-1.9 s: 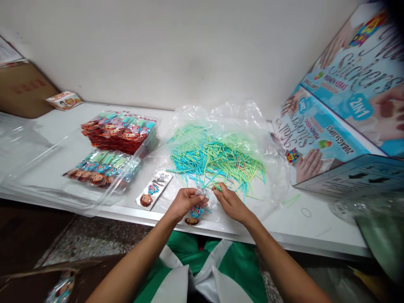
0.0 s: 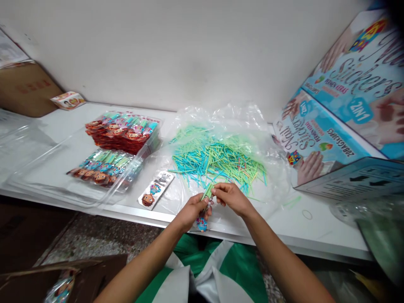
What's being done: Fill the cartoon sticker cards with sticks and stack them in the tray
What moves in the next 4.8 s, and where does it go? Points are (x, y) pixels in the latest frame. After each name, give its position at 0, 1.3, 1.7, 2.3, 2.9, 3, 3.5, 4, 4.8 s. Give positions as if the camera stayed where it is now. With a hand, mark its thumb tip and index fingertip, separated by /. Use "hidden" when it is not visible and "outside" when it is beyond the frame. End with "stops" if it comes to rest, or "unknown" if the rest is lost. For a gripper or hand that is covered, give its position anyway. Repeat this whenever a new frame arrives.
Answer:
cartoon sticker card packet: (203, 215) (205, 218) (205, 219) (205, 220) (202, 207) (200, 198) (199, 195) (202, 197) hidden
bunch of green and blue sticks: (207, 193) (208, 194) (208, 198) (210, 201) (204, 196) (200, 196) (202, 196) (203, 196) hidden
left hand: (210, 199)/(211, 204) (211, 198)/(211, 202) (211, 198)/(212, 201) (211, 200)/(213, 202) (205, 197)/(206, 192) (206, 202)/(205, 186) (196, 193)/(201, 184) (203, 205)/(203, 198) unknown
right hand: (213, 191)/(213, 196) (213, 190)/(211, 189) (213, 190)/(212, 185) (213, 190)/(211, 184) (214, 196)/(215, 180) (214, 197)/(216, 179) (211, 199)/(208, 181) (213, 191)/(217, 173) (226, 189)/(225, 179)

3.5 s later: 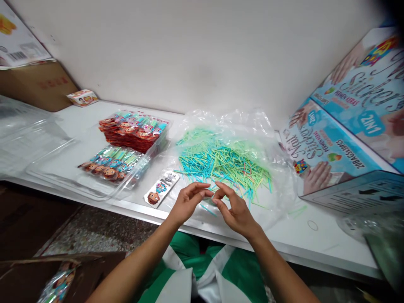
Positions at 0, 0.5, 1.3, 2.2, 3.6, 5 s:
cartoon sticker card packet: (209, 195) (212, 198) hidden (100, 163) (98, 158) (98, 158)
cartoon sticker card packet: (162, 188) (162, 188) (162, 188) (162, 188) (193, 213) (199, 218)
left hand: (205, 193)/(209, 186) (210, 206)/(211, 199) unknown
right hand: (218, 201)/(216, 183) (221, 193)/(226, 175) (232, 192)/(232, 182) (226, 197)/(223, 192) (205, 207)/(203, 203) (222, 190)/(224, 184)

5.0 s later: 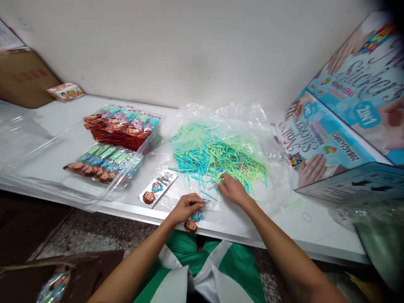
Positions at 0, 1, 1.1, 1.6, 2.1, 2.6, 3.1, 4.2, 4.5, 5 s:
cartoon sticker card packet: (196, 215) (196, 214) (195, 215) (196, 215) (197, 210) (202, 213) (204, 218) (206, 208) (206, 215) (205, 231)
bunch of green and blue sticks: (222, 180) (231, 170) (230, 173) (225, 183) (224, 188) (218, 191) (219, 192) (213, 207) (215, 211) (211, 203)
left hand: (204, 205)/(206, 207) (204, 204)/(205, 206) (203, 204)/(205, 206) (204, 205)/(206, 206) (203, 200)/(204, 202) (209, 200)/(205, 200) (210, 200)/(211, 198) (209, 208)/(211, 208) (210, 215)/(215, 211) (224, 216)/(221, 216)
right hand: (218, 187)/(220, 180) (230, 169)/(230, 170) (230, 168)/(229, 170) (221, 185)/(219, 183) (221, 188)/(217, 188) (217, 193)/(212, 193) (216, 196)/(216, 199) (214, 215)/(206, 194) (215, 217)/(205, 192) (209, 204)/(198, 180)

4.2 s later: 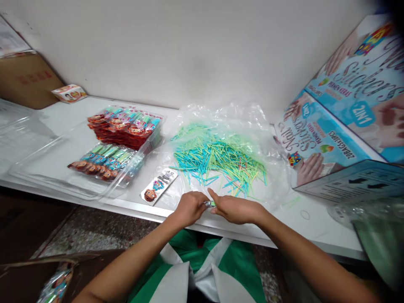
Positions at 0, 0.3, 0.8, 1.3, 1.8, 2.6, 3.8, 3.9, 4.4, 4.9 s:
cartoon sticker card packet: (206, 205) (205, 212) (204, 226) (205, 217) stops
bunch of green and blue sticks: (212, 204) (214, 207) (210, 200) (207, 193) (208, 192) (210, 195) stops
left hand: (208, 205)/(211, 204) (210, 211)/(214, 208) (223, 212)/(221, 212) (213, 200)/(214, 202) (214, 199)/(216, 202) (215, 201)/(217, 205) stops
right hand: (213, 212)/(206, 191) (214, 213)/(204, 189) (209, 201)/(198, 178) (214, 191)/(212, 195) (215, 192)/(212, 188) (217, 193)/(214, 187) (214, 192)/(213, 191) (215, 192)/(214, 192) (216, 191)/(213, 190) (216, 188)/(214, 192)

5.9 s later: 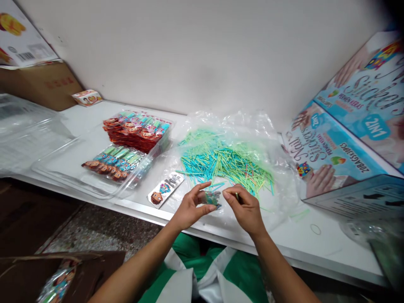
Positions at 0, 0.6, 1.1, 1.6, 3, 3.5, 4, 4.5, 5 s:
cartoon sticker card packet: (211, 199) (149, 163) (88, 152) (103, 158) stops
cartoon sticker card packet: (165, 189) (165, 189) (165, 189) (165, 189) (165, 188) (165, 180) (186, 194) (204, 215) (204, 210)
bunch of green and blue sticks: (212, 199) (150, 157) (94, 144) hidden hidden hidden hidden hidden hidden
bunch of green and blue sticks: hidden hidden hidden hidden hidden hidden (233, 192) (215, 185) (235, 176)
left hand: (215, 208)/(213, 185) (150, 168)/(147, 160) (96, 147)/(85, 140) (102, 161)/(104, 158) (170, 177)/(165, 178) (165, 171)/(165, 166) (187, 185)/(187, 189) (205, 203)/(207, 206) (202, 199)/(203, 202)
right hand: (225, 195)/(224, 197) (235, 184)/(233, 185) (232, 188)/(231, 188) (229, 187)/(227, 188) (247, 205)/(246, 210) (253, 204)/(252, 205) (245, 198)/(235, 189) (224, 185)/(221, 184) (234, 177)/(231, 177)

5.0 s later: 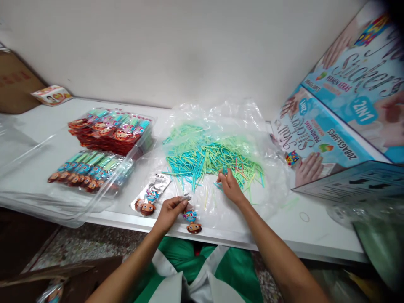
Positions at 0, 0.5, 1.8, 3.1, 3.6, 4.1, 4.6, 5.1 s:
cartoon sticker card packet: (191, 215) (199, 247) (198, 216) (192, 216) (197, 204) (199, 206) (198, 219) (197, 234)
bunch of green and blue sticks: (223, 173) (221, 183) (209, 189) (208, 197) (206, 201) (208, 204) (207, 202) (207, 200)
left hand: (188, 203)/(190, 206) (202, 229)/(200, 230) (205, 199)/(207, 198) (206, 202)/(203, 208) (204, 203)/(203, 209) (204, 206)/(204, 208) (211, 215)/(208, 213) (214, 211)/(213, 217)
right hand: (222, 175)/(219, 175) (219, 184)/(217, 181) (208, 193)/(211, 198) (211, 205)/(207, 204) (211, 211)/(203, 193) (211, 213)/(202, 197) unknown

